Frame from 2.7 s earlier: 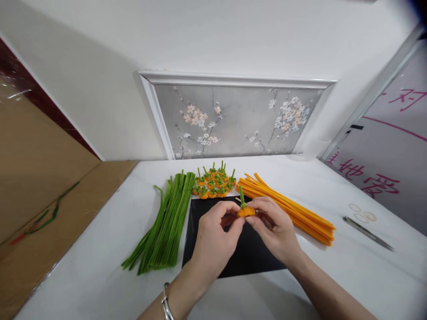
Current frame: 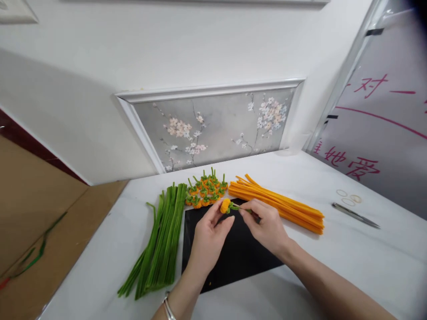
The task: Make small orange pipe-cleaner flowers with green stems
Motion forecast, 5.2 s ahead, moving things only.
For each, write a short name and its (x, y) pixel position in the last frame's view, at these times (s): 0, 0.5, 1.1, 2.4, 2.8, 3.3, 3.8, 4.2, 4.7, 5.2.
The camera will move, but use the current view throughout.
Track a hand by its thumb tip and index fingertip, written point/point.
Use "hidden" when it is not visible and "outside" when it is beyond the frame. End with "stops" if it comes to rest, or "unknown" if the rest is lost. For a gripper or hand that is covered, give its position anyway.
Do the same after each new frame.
orange pipe-cleaner flower with green stem: (228, 206) (227, 210) (227, 217) (228, 227) (227, 217) (220, 198) (219, 192) (220, 189) (223, 185) (223, 185)
left hand: (233, 217)/(226, 199) (229, 215)/(230, 208) (228, 213)/(231, 208) (231, 217)/(233, 216) (225, 217)/(229, 216) (218, 217)/(219, 214) (223, 218)/(223, 215) (205, 215)/(200, 208) (204, 205)/(199, 197) (205, 204)/(197, 195)
right hand: (243, 211)/(240, 214) (242, 218)/(240, 222) (237, 224)/(232, 227) (236, 222)/(231, 211) (237, 208)/(236, 210) (225, 195)/(225, 200) (224, 196)/(223, 201) (225, 193)/(224, 184) (216, 209)/(210, 205) (214, 205)/(210, 204)

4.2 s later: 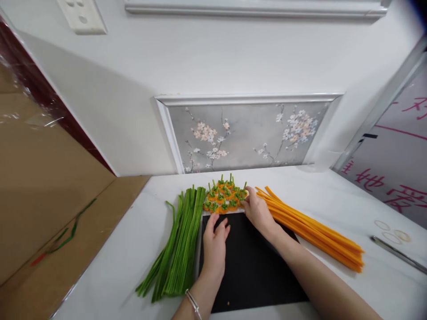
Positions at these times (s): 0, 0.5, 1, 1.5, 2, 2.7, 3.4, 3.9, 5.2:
orange pipe cleaner: hidden hidden hidden hidden hidden hidden hidden (302, 215) (285, 292)
orange pipe cleaner: hidden hidden hidden hidden hidden hidden hidden (304, 216) (288, 295)
left hand: (225, 220)/(219, 212) (224, 210)/(219, 201) (224, 209)/(216, 198) (245, 224)/(244, 216) (258, 234)/(258, 233) (264, 237)/(262, 236) (266, 241)/(264, 239) (269, 244)/(268, 242) (238, 223)/(242, 224)
right hand: (245, 200)/(244, 190) (235, 216)/(229, 211) (233, 211)/(229, 210) (276, 213)/(272, 217) (277, 221)/(270, 222) (285, 208)/(283, 209) (290, 208)/(286, 212) (295, 207)/(289, 206) (259, 258)/(263, 271)

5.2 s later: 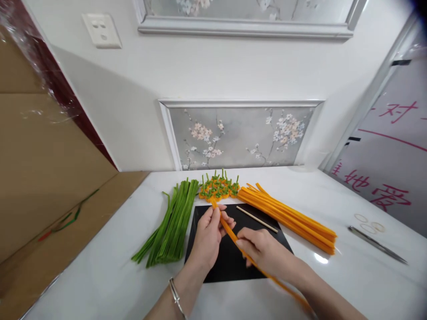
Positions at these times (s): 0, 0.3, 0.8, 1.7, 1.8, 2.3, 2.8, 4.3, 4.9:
orange pipe cleaner: (257, 264) (244, 270) (229, 272) (228, 277) (228, 277) (227, 275) (227, 274) (202, 310) (242, 225)
orange pipe cleaner: (260, 267) (247, 270) (290, 272) (245, 220) (299, 290) (242, 220) hidden hidden (245, 223)
left hand: (221, 206)/(226, 208) (250, 222)/(251, 228) (243, 218)/(244, 221) (244, 220)/(249, 227) (244, 219)/(249, 226) (244, 219)/(245, 231) (240, 215)/(242, 225) (239, 229)/(247, 237) (240, 224)/(246, 229)
right hand: (239, 238)/(242, 250) (248, 218)/(244, 220) (255, 213)/(251, 218) (246, 222)/(240, 221) (244, 222)/(240, 219) (246, 222)/(237, 222) (252, 225)/(237, 222) (244, 225)/(244, 231) (252, 223)/(244, 224)

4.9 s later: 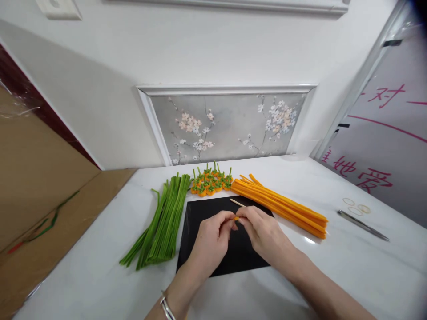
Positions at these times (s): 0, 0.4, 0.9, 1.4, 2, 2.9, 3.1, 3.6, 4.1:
orange pipe cleaner: (234, 220) (198, 281) (201, 278) (199, 278) (197, 279) (237, 223) (212, 277) (225, 245) (234, 222)
orange pipe cleaner: (238, 219) (236, 220) hidden hidden (235, 225) (240, 222) (239, 223) (238, 224) (295, 276)
left hand: (232, 220)/(239, 224) (233, 218)/(231, 232) (239, 225)/(231, 236) (230, 226)/(234, 237) (237, 228)/(234, 236) (232, 224)/(236, 232) (242, 224)/(242, 241) (228, 228)/(233, 238) (227, 224)/(230, 233)
right hand: (244, 218)/(236, 220) (242, 223)/(230, 218) (241, 226)/(234, 225) (245, 223)/(242, 233) (242, 225)/(234, 226) (247, 223)/(243, 231) (248, 224)/(242, 232) (248, 226)/(245, 234) (239, 223)/(238, 228)

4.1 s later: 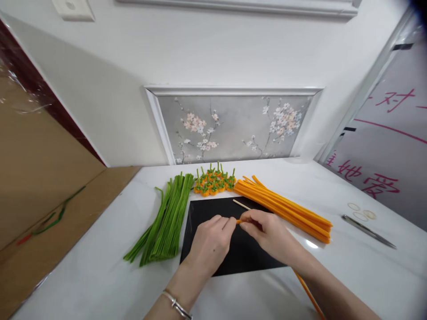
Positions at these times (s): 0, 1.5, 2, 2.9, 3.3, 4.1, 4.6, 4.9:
orange pipe cleaner: (237, 222) (208, 269) (220, 252) (235, 229) (237, 226) (234, 227) (231, 225) (236, 230)
orange pipe cleaner: (299, 277) (242, 225) (241, 226) (238, 228) (286, 271) (238, 227) (291, 269) (300, 278)
left hand: (230, 223)/(233, 232) (246, 231)/(246, 235) (234, 231)/(241, 241) (230, 226)/(233, 235) (231, 225)/(234, 230) (231, 226)/(234, 237) (233, 228)/(239, 229) (232, 228)/(236, 235)
right hand: (242, 223)/(241, 228) (251, 221)/(242, 227) (250, 230)/(253, 239) (247, 227)/(246, 238) (241, 227)/(244, 236) (243, 225)/(242, 236) (245, 226)/(245, 234) (246, 230)/(246, 241)

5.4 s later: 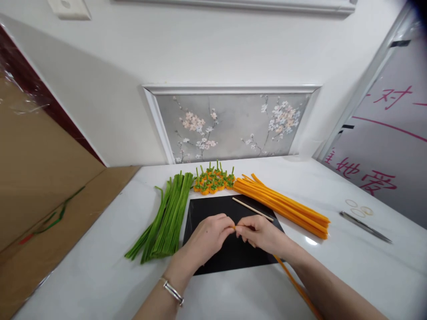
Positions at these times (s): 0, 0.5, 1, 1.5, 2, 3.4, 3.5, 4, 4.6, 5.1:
orange pipe cleaner: (233, 228) (248, 205) (248, 215) (245, 216) (288, 217) (283, 205) (284, 205) (283, 208) (286, 208) (280, 215)
orange pipe cleaner: (284, 268) (318, 268) (296, 226) (317, 227) (335, 235) (330, 235) (331, 235) (333, 242) (332, 241) (334, 249)
thin wooden stick: (253, 209) (253, 209) (253, 209) (253, 209) (250, 208) (257, 239) (259, 241) (260, 242) (259, 240) (255, 217)
left hand: (231, 226)/(234, 234) (222, 216)/(220, 224) (240, 228)/(238, 232) (233, 219)/(233, 220) (227, 216)/(229, 214) (245, 245)/(241, 254) (248, 246)/(237, 255) (248, 241)/(247, 247) (248, 244)/(237, 252) (241, 223)/(237, 237)
right hand: (236, 230)/(241, 240) (272, 203)/(277, 214) (243, 231)/(230, 228) (257, 213)/(252, 218) (260, 208)/(257, 209) (253, 229)/(250, 235) (251, 230)/(249, 235) (248, 224)/(244, 230) (250, 225)/(245, 228) (245, 226)/(247, 235)

